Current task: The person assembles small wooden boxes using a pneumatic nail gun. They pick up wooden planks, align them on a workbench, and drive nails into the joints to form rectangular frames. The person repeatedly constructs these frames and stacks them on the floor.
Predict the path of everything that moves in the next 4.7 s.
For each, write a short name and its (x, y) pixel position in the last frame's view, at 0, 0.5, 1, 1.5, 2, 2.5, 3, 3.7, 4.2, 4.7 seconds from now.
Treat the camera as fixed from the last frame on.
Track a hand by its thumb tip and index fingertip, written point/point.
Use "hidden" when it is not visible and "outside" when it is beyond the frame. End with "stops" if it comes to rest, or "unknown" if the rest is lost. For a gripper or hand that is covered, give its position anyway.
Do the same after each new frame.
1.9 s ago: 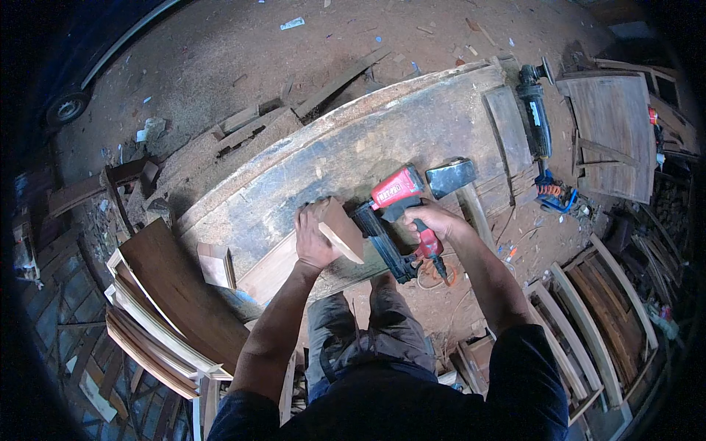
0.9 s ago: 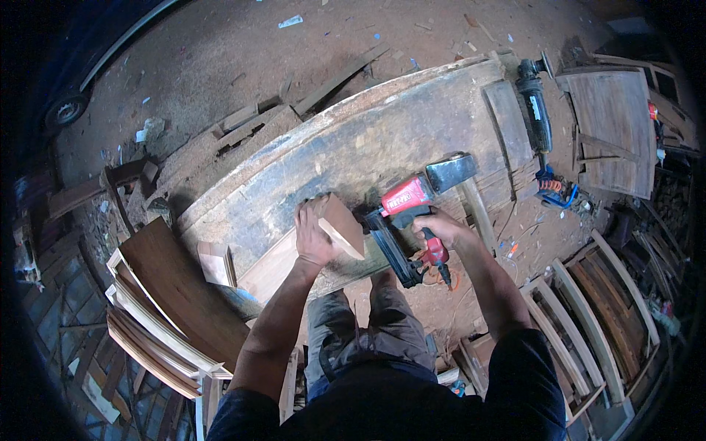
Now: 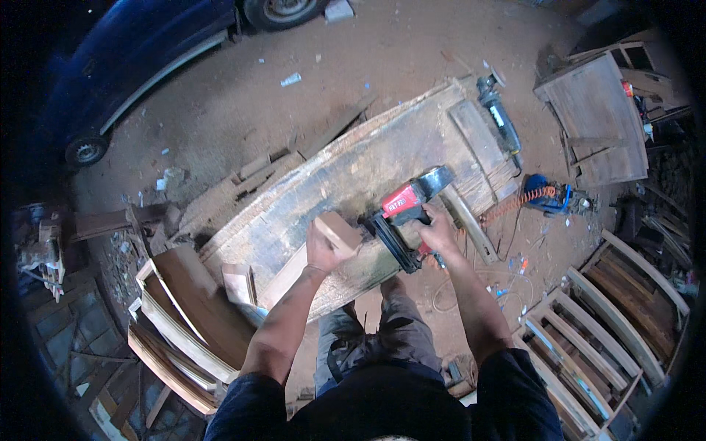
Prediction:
long wooden plank with nailed end piece: (298, 268) (242, 291) (204, 294) (241, 275) (299, 281) (309, 280) stops
short wooden end board: (237, 283) (237, 283) (237, 283) (237, 283) (237, 283) (237, 283) (237, 283) (237, 283) (243, 271) (229, 249)
left hand: (357, 242)/(343, 221) (146, 305)/(190, 229) (128, 312)/(140, 261) (208, 314)/(198, 275) (249, 314)/(236, 311) (257, 332)/(256, 332) unknown
right hand: (415, 218)/(416, 208) (295, 362)/(301, 283) (273, 344)/(258, 305) (285, 301)/(283, 274) (321, 268)/(330, 250) (304, 250)/(305, 232) (391, 257)/(394, 247) (429, 298)/(431, 294) (434, 317)/(433, 317) (377, 297)/(384, 279)

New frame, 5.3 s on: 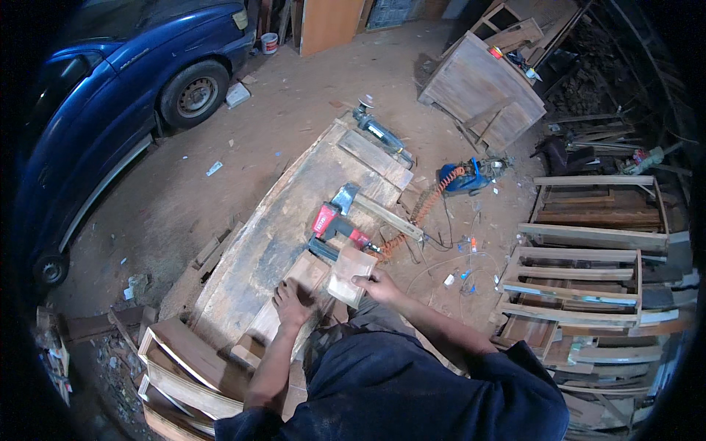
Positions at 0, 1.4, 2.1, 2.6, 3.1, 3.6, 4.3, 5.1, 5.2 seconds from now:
long wooden plank with nailed end piece: (280, 306) (270, 303) (263, 309) (263, 309) (264, 316) stops
short wooden end board: (351, 276) (331, 276) (302, 252) (285, 257) (287, 259) stops
left hand: (314, 306)/(287, 280) (282, 289)/(268, 274) (282, 264)/(275, 255) (303, 276)/(273, 256) (298, 278)/(277, 260) (295, 273)/(277, 253) (305, 273)/(279, 255) (303, 277)/(280, 263) (303, 278)/(280, 263)
right hand: (353, 281)/(352, 272) (336, 290)/(335, 274) (313, 268)/(314, 258) (301, 275)/(298, 257) (298, 275)/(297, 259) (300, 275)/(297, 258) (350, 245)/(348, 218) (337, 237)/(337, 242) (335, 240)/(335, 245)

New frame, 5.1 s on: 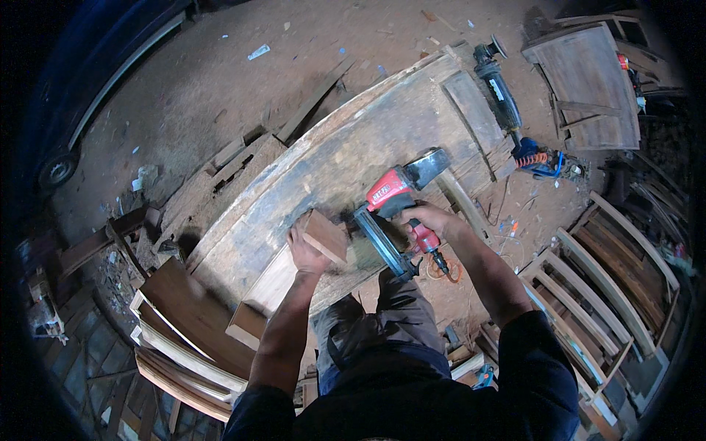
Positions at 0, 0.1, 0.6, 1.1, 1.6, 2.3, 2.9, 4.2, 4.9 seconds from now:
red pneumatic nail gun: (394, 212) (390, 212) (363, 204) (368, 206) (367, 207) (376, 216) (379, 220) (423, 194) (426, 177)
long wooden plank with nailed end piece: (275, 282) (274, 282) (274, 283) (274, 281) (274, 281) (274, 283) (275, 283) (268, 291) (304, 355)
short wooden end board: (325, 236) (325, 237) (325, 238) (323, 237) (321, 236) (320, 236) (321, 236) (303, 239) (138, 344)
left hand: (337, 241)/(312, 215) (336, 241)/(312, 215) (335, 239)/(312, 213) (335, 239)/(312, 211) (334, 237)/(313, 214) (332, 234)/(315, 217) (340, 239)/(322, 219) (334, 252)/(315, 225) (168, 382)/(148, 290)
right hand: (400, 219)/(397, 222) (396, 221)/(392, 224) (368, 210)/(362, 211) (374, 217)/(365, 218) (374, 218)/(367, 219) (385, 227)/(382, 227) (389, 231)/(387, 231) (421, 211)/(420, 192) (336, 374)/(316, 262)

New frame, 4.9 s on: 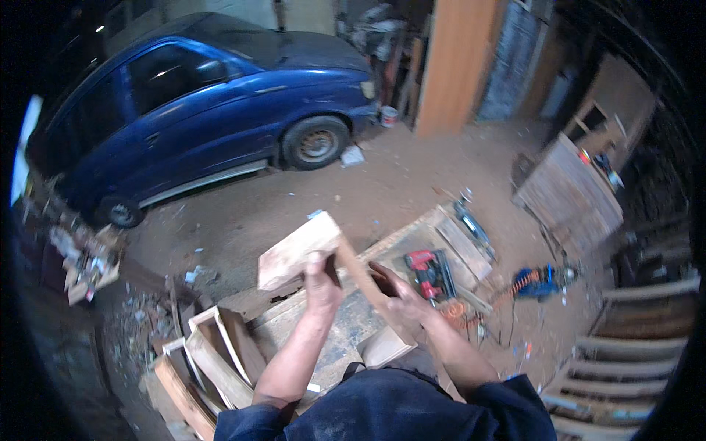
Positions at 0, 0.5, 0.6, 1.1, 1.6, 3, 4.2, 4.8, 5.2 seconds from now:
long wooden plank with nailed end piece: (366, 284) (341, 305) (343, 305) (359, 328) (345, 336) (354, 326) (345, 334) (310, 327) (299, 319)
short wooden end board: (299, 250) (272, 259) (281, 261) (306, 317) (303, 318) (320, 304) (305, 319) (238, 276) (205, 299)
hatchet with wooden handle: (466, 295) (466, 295) (466, 295) (466, 295) hidden (362, 326) (465, 262) (473, 281) hidden
left hand: (315, 256)/(319, 236) (282, 277)/(306, 241) (279, 277)/(305, 245) (302, 324)/(305, 303) (303, 325)/(307, 319) (343, 330)/(330, 312) (342, 345)/(334, 341) (248, 304)/(246, 299) (216, 314)/(221, 302)
right hand: (378, 307)/(373, 264) (339, 330)/(357, 279) (338, 333)/(360, 282) (417, 299)/(423, 285) (475, 280)/(478, 269) (388, 348)/(385, 328) (475, 283)/(483, 275) (416, 288)/(421, 269) (416, 270)/(421, 261)

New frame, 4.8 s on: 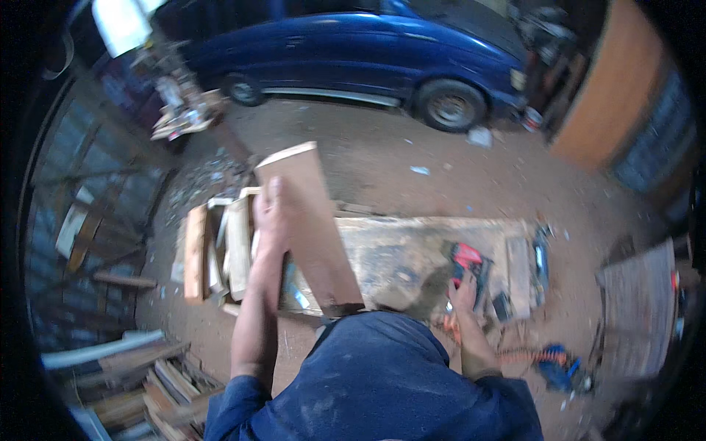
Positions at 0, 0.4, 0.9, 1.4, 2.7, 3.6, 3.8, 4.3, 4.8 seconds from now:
red pneumatic nail gun: (467, 268) (475, 260) (462, 290) (353, 260) (306, 261) (306, 254) (304, 253) (308, 247) (398, 255)
long wooden plank with nailed end piece: (317, 234) (318, 226) (366, 265) (347, 265) (378, 258) (373, 258) (375, 257) (378, 260) (348, 264)
short wooden end board: (285, 157) (252, 165) (307, 265) hidden hidden hidden hidden hidden hidden
left hand: (276, 181)/(282, 179) (252, 179)/(266, 175) (307, 263)/(323, 258) (332, 272)/(341, 275) (349, 282)/(354, 290) (341, 280)/(349, 287) (341, 280)/(349, 285) (342, 280)/(350, 288) (335, 273)/(333, 267)
right hand: (452, 281)/(469, 267) (464, 265)/(475, 261) (458, 302)/(461, 305) (365, 276)/(374, 275) (323, 276)/(329, 270) (323, 267)/(329, 261) (320, 265)/(326, 258) (322, 259)/(331, 255) (406, 269)/(405, 274)

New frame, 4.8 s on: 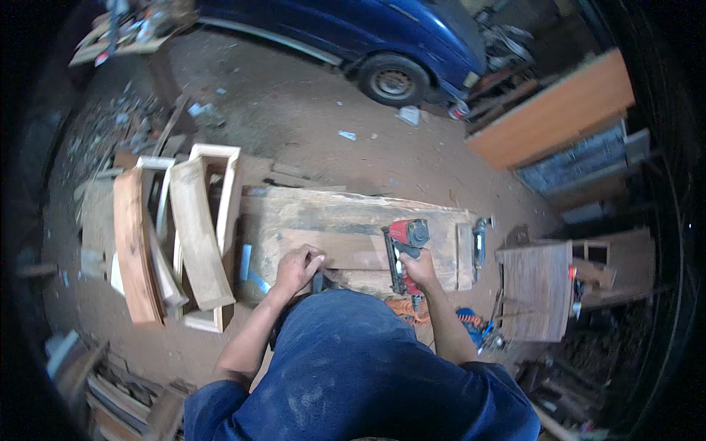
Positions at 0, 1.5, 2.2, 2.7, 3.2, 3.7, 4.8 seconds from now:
red pneumatic nail gun: (407, 247) (427, 263) (423, 269) (423, 275) (422, 280) (428, 271) (427, 275)
long wooden plank with nailed end piece: (336, 250) (347, 250) (346, 250) (347, 249) (349, 248) (345, 266) (328, 268)
short wooden end board: hidden hidden hidden hidden hidden (271, 244) (262, 268)
left hand: (325, 262)/(315, 253) (321, 273)/(328, 231) (320, 273)/(328, 231) (320, 273)/(328, 230) (326, 274)/(326, 231) (319, 275)/(319, 263) (221, 229)/(192, 219)
right hand: (401, 256)/(401, 261) (419, 271)/(417, 272) (415, 277)/(416, 274) (416, 283)/(415, 279) (415, 288)/(416, 285) (421, 285)/(429, 278) (383, 261)/(391, 248)

